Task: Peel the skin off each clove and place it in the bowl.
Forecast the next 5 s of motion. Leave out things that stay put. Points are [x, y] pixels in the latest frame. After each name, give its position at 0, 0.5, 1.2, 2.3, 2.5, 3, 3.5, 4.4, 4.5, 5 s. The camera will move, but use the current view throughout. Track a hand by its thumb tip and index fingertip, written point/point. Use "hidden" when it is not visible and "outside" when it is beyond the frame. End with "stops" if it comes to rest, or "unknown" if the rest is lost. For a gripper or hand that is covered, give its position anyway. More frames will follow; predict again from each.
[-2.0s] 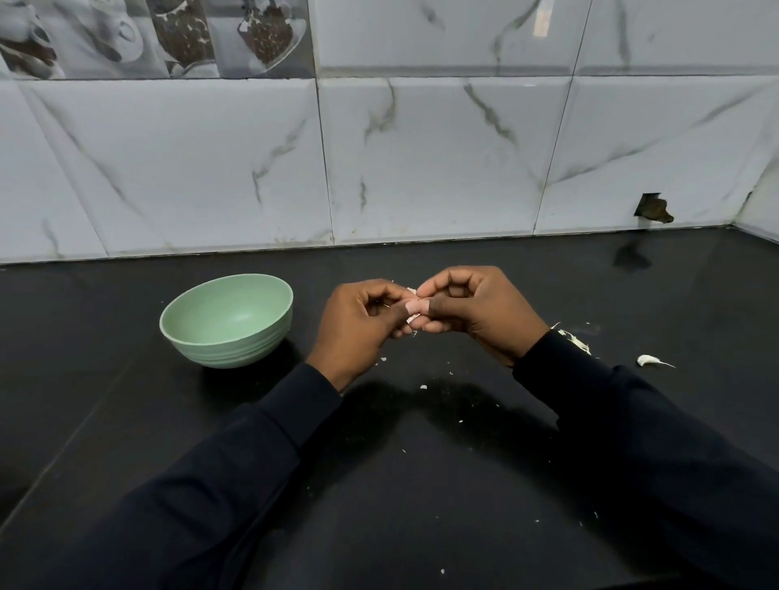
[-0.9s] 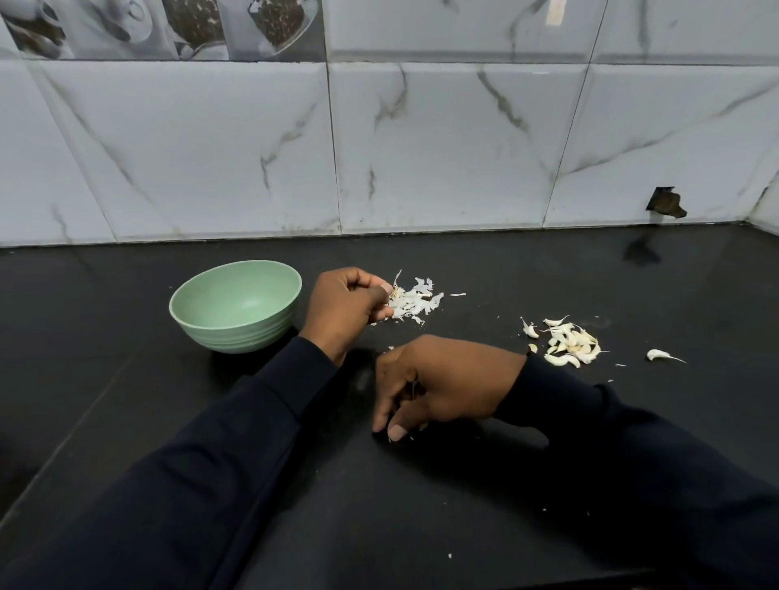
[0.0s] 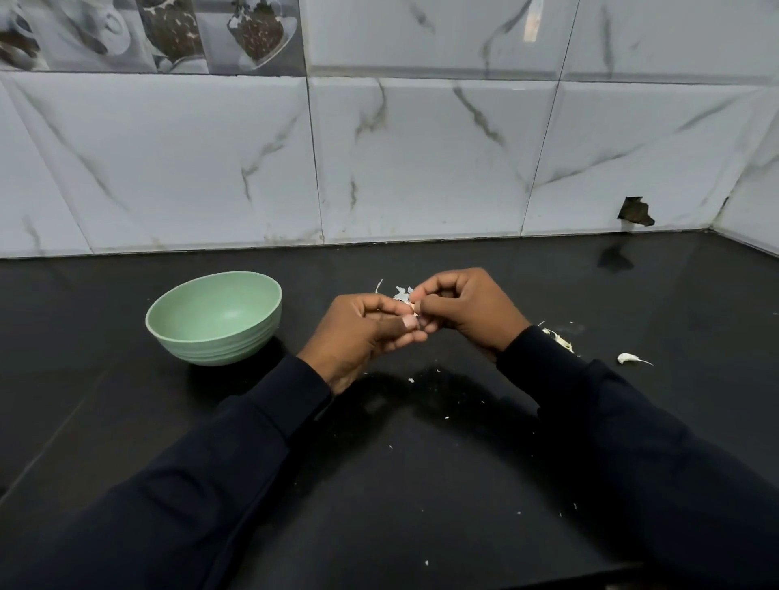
small garlic clove: [415, 315] [401, 316] [404, 309] [407, 305] [405, 300] [411, 294] [409, 294] [396, 305] [399, 310] [405, 313]
left hand: [413, 326]/[412, 318] [398, 313]/[398, 315] [395, 312]/[405, 308] [400, 306]/[404, 306] [395, 303]/[403, 299] [402, 293]/[408, 293] [400, 296]/[404, 292] [387, 304]/[394, 305] [393, 311]/[396, 311] [400, 314]/[400, 314]
right hand: [419, 309]/[414, 308] [405, 311]/[399, 306] [413, 305]/[419, 315] [414, 306]/[418, 316] [413, 300]/[412, 308] [414, 295]/[416, 306] [414, 293]/[413, 304] [426, 311]/[435, 332] [419, 318]/[431, 327] [412, 312]/[411, 320]

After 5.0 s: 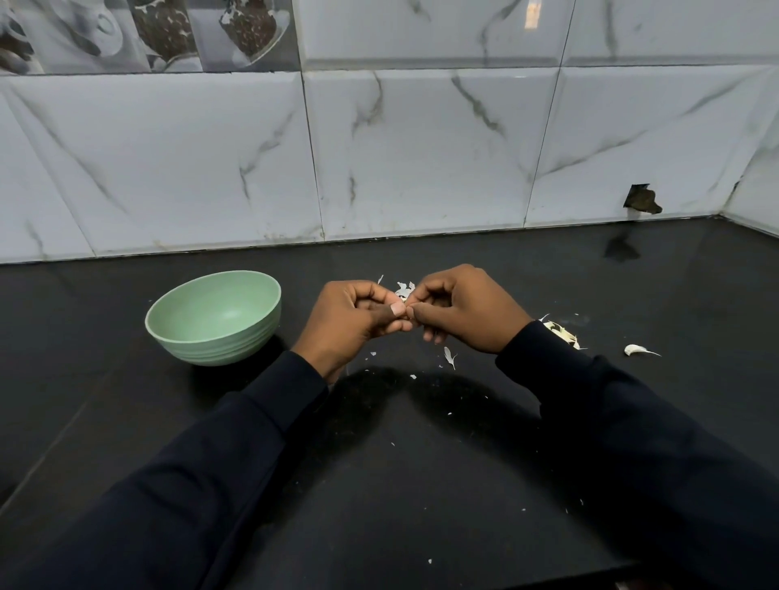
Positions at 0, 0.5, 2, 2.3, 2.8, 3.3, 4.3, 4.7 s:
small garlic clove: [405, 309] [406, 306] hidden hidden hidden [257, 260] [230, 293] [203, 337]
left hand: [401, 310]/[401, 310] [401, 306]/[401, 305] [373, 276]/[382, 285] [243, 261]/[243, 272] [223, 286]/[220, 290] [244, 264]/[251, 258] [171, 281]/[185, 282] [200, 267]/[203, 270]
right hand: [412, 307]/[411, 316] [409, 309]/[418, 317] [432, 296]/[434, 314] [434, 333]/[443, 323] [452, 311]/[445, 321] [370, 282]/[380, 280] [235, 283]/[228, 288] [307, 216]/[306, 217]

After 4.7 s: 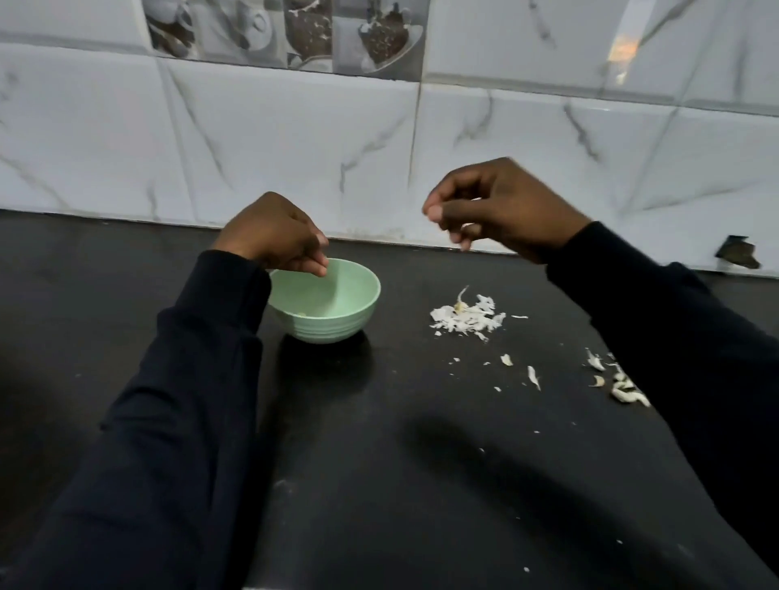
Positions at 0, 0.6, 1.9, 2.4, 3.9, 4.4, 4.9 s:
left hand: [316, 250]/[318, 254] [467, 307]/[463, 316] [502, 329]/[493, 342] [502, 326]/[491, 342] [498, 311]/[506, 316] [489, 320]/[495, 331] [495, 318]/[505, 317]
right hand: [434, 219]/[432, 220] [608, 363]/[607, 364] [575, 344]/[590, 363] [586, 337]/[578, 341] [501, 321]/[505, 309] [505, 322]/[506, 325] [508, 318]/[520, 326]

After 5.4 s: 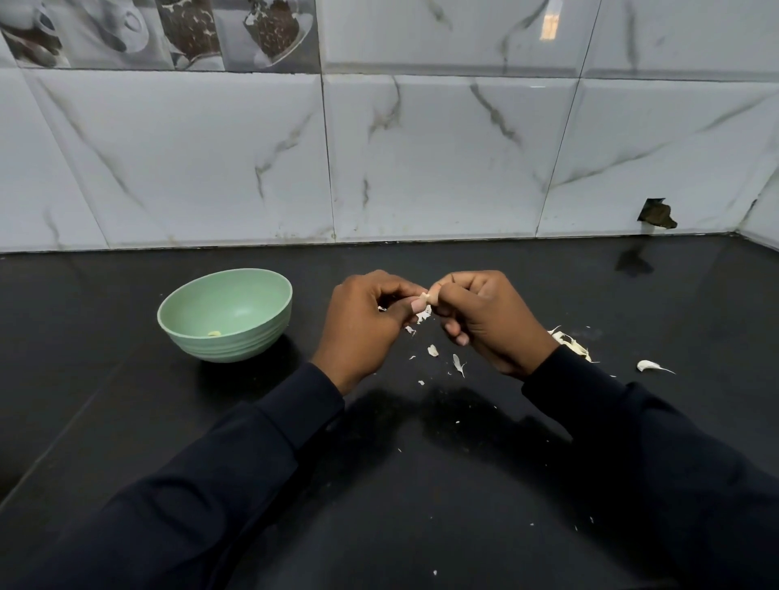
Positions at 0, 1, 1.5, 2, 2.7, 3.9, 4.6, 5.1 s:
garlic clove with white skin: [425, 297] [417, 299] [424, 309] [425, 311] [426, 306] [432, 307] [420, 309] [428, 315]
left hand: [416, 301]/[424, 295] [412, 306]/[424, 297] [419, 314]/[421, 311] [417, 316]/[421, 311] [417, 309]/[424, 297] [413, 308]/[425, 300] [409, 306]/[413, 301] [416, 310]/[426, 308]
right hand: [433, 296]/[430, 307] [427, 308]/[426, 309] [434, 310]/[433, 323] [429, 312]/[434, 327] [433, 303]/[438, 319] [438, 304]/[441, 323] [429, 310]/[428, 320] [436, 315]/[443, 332]

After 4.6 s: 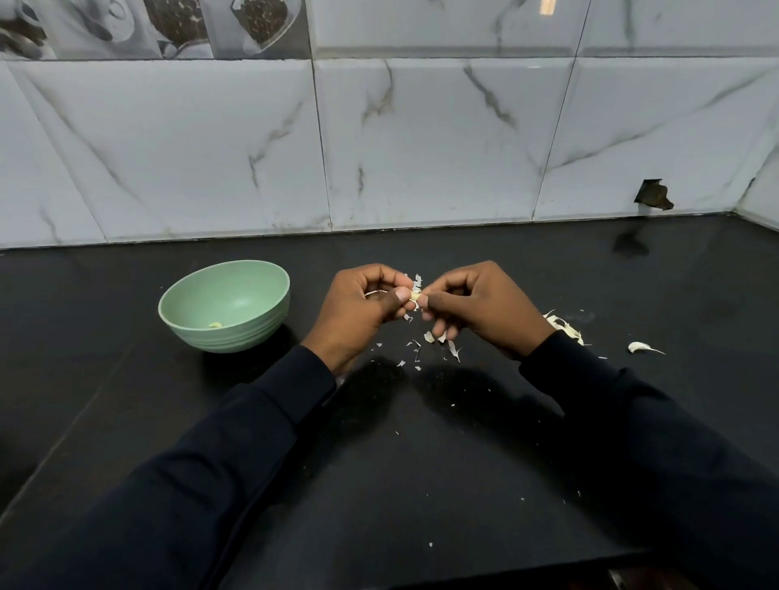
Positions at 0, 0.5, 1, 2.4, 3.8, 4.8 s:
left hand: [404, 295]/[408, 290] [411, 298]/[421, 296] [417, 301]/[420, 286] [392, 297]/[399, 288] [378, 313]/[391, 311] [390, 306]/[397, 307]
right hand: [424, 298]/[423, 307] [430, 302]/[438, 319] [424, 302]/[437, 309] [422, 285]/[419, 278] [495, 285]/[490, 284] [513, 329]/[513, 343]

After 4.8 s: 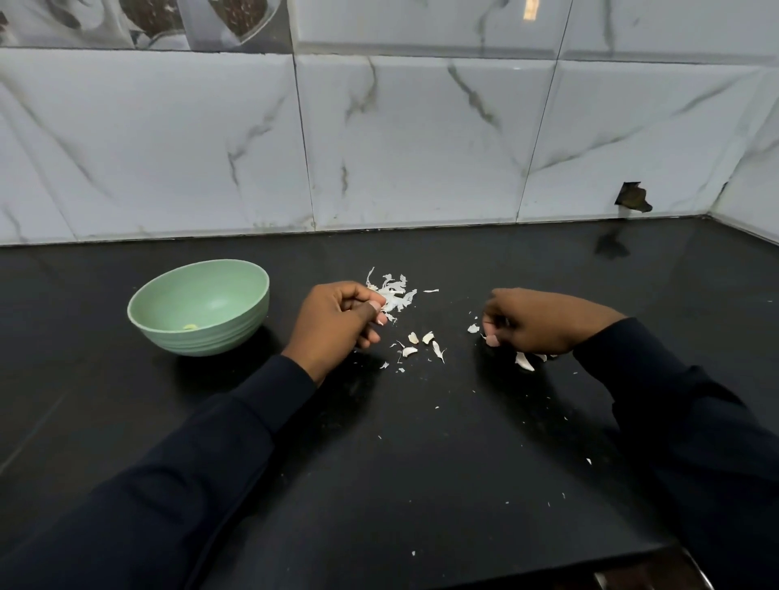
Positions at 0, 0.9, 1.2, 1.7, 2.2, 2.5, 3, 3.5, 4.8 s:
thin curved garlic clove: [489, 339] [391, 294] [394, 293] [402, 286] [409, 291] [415, 292] [415, 294] [399, 283] [409, 298]
left hand: [373, 306]/[381, 308] [392, 299]/[387, 301] [391, 297]/[396, 293] [401, 299]/[408, 279] [405, 291]/[403, 295] [407, 305]/[407, 308] [404, 296]/[408, 301] [395, 292]/[399, 294] [402, 305]/[403, 302]
right hand: [498, 329]/[498, 343] [397, 297]/[398, 299] [402, 297]/[398, 300] [408, 293]/[412, 315] [417, 293]/[415, 309] [420, 301]/[423, 319] [422, 289]/[421, 305] [418, 300]/[420, 312] [414, 305]/[413, 313]

